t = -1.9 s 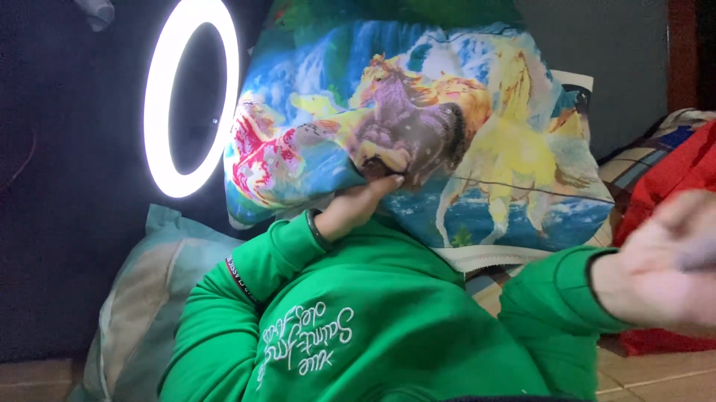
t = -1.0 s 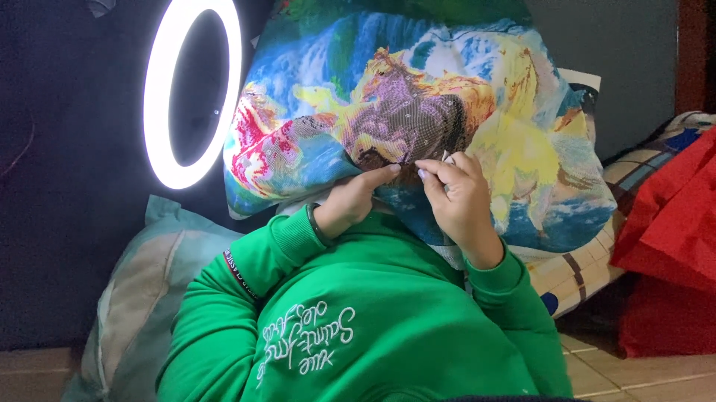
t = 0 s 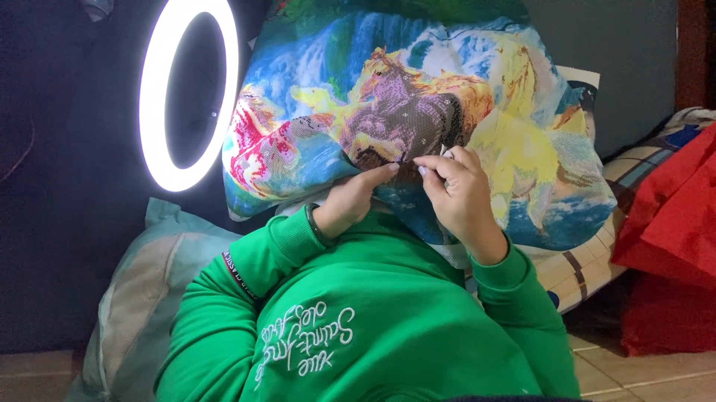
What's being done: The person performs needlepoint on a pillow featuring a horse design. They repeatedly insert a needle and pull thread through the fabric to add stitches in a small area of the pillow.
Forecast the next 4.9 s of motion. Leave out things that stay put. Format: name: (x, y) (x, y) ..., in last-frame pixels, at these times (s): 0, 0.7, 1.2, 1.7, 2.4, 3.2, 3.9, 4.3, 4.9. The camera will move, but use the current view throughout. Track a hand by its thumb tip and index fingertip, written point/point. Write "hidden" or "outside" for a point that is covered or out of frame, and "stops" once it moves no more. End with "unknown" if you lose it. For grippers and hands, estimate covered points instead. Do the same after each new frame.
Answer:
needle with dark thread: (412, 163) (409, 163) (408, 164) (406, 160) (589, 212) (416, 166) (409, 165) stops
right hand: (425, 170)/(419, 159) (420, 164)/(419, 160) (419, 162)/(416, 160) (420, 157)/(421, 148) (567, 201)/(566, 206) (426, 168)/(423, 161) (420, 171)/(415, 159) (421, 171)/(414, 159) (423, 162)/(419, 161)

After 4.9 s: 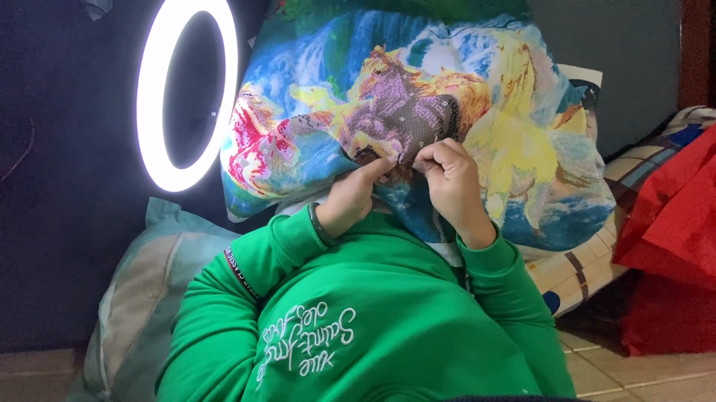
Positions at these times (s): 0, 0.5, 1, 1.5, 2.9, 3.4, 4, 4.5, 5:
needle with dark thread: (408, 164) (405, 163) (408, 172) (711, 258) (407, 163) (406, 162) (409, 163) (396, 163) (712, 247)
right hand: (423, 161)/(419, 160) (419, 157)/(418, 155) (427, 164)/(419, 164) (703, 240)/(678, 249) (418, 169)/(413, 158) (419, 161)/(417, 159) (419, 159)/(424, 161) (409, 160)/(397, 158) (699, 223)/(692, 237)

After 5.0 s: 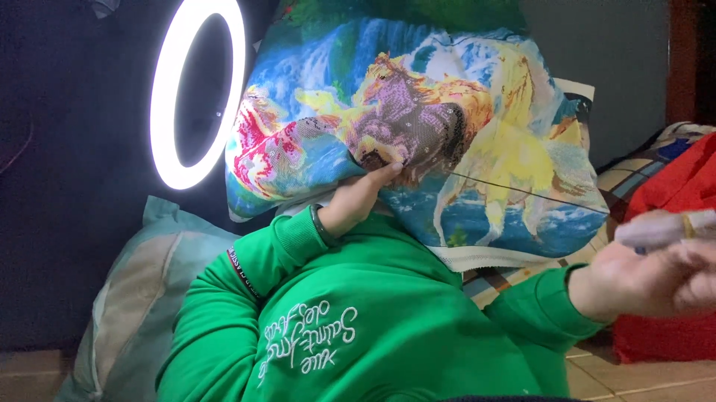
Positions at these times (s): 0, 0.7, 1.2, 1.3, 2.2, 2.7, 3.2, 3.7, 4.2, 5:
needle with dark thread: (703, 252) (410, 166) (412, 165) (412, 165) (411, 164) (410, 163) (409, 165) (403, 162) (533, 229) (443, 181)
right hand: (690, 228)/(683, 242) (421, 172)/(419, 161) (425, 172)/(418, 159) (424, 172)/(417, 159) (425, 173)/(418, 159) (423, 172)/(417, 159) (421, 163)/(420, 161) (413, 159)/(411, 145) (522, 212)/(523, 221) (456, 175)/(451, 174)

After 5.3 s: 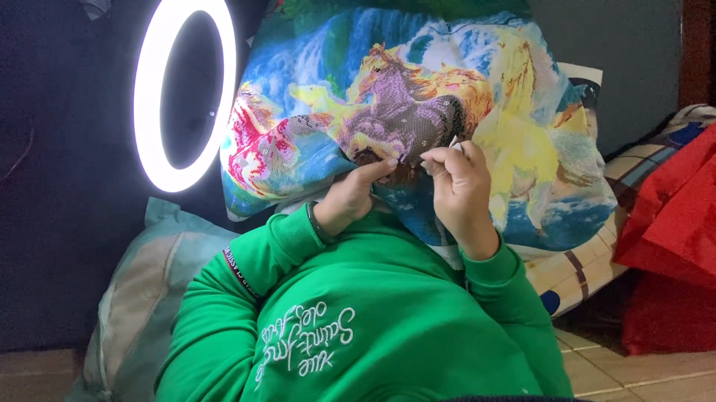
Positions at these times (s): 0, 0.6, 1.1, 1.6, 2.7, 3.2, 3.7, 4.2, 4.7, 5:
needle with dark thread: (420, 161) (411, 161) (410, 160) (410, 161) (408, 160) (406, 163) (396, 163) (688, 283) (477, 156) (452, 158)
right hand: (427, 160)/(428, 155) (417, 165)/(420, 157) (418, 164)/(418, 157) (417, 164)/(417, 159) (418, 158)/(419, 159) (415, 159)/(424, 161) (406, 161)/(398, 158) (659, 251)/(665, 248) (493, 161)/(484, 157) (464, 148)/(456, 151)

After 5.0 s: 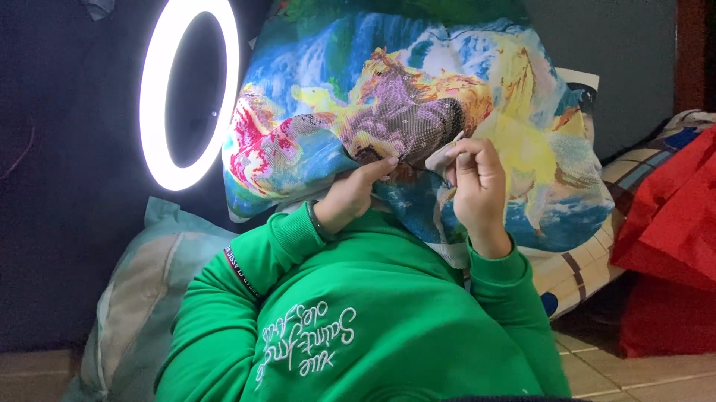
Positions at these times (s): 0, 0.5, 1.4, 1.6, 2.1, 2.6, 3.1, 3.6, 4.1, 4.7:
needle with dark thread: (451, 159) (620, 174) (657, 253) (528, 183) (411, 161) (411, 162) (410, 161) (409, 161) (407, 161) (396, 161)
right hand: (463, 149)/(454, 152) (608, 175)/(605, 178) (697, 248)/(683, 249) (526, 182)/(523, 178) (422, 165)/(419, 158) (422, 166)/(417, 155) (421, 166)/(416, 156) (420, 159)/(419, 157) (419, 158)/(420, 157) (407, 165)/(405, 149)

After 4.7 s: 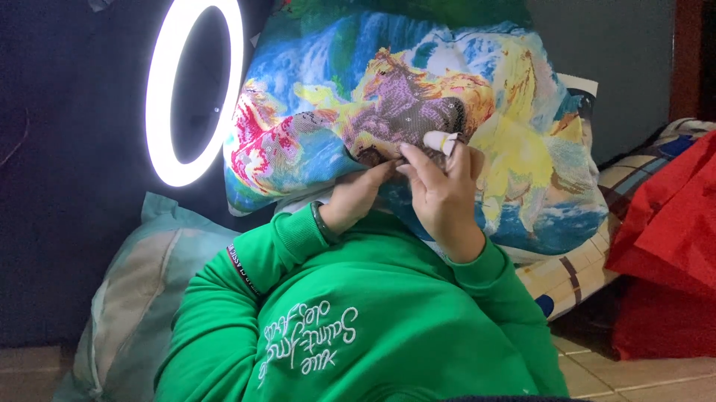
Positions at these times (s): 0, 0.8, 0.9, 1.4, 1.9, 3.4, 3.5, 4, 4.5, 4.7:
needle with dark thread: (398, 161) (412, 159) (414, 158) (422, 157) (419, 152) (412, 153) (412, 153) (411, 155) (410, 157) (405, 157)
left hand: (393, 163)/(398, 157) (398, 164)/(406, 159) (398, 165)/(407, 162) (394, 161)/(398, 154) (396, 159)/(401, 160) (395, 159)/(400, 153) (395, 159)/(400, 151) (394, 147)/(398, 150) stops
right hand: (409, 165)/(408, 149) outside outside/(715, 188) (441, 156)/(426, 150) (445, 147)/(425, 145) (436, 158)/(417, 150) (435, 157)/(417, 150) (419, 157)/(421, 152) stops

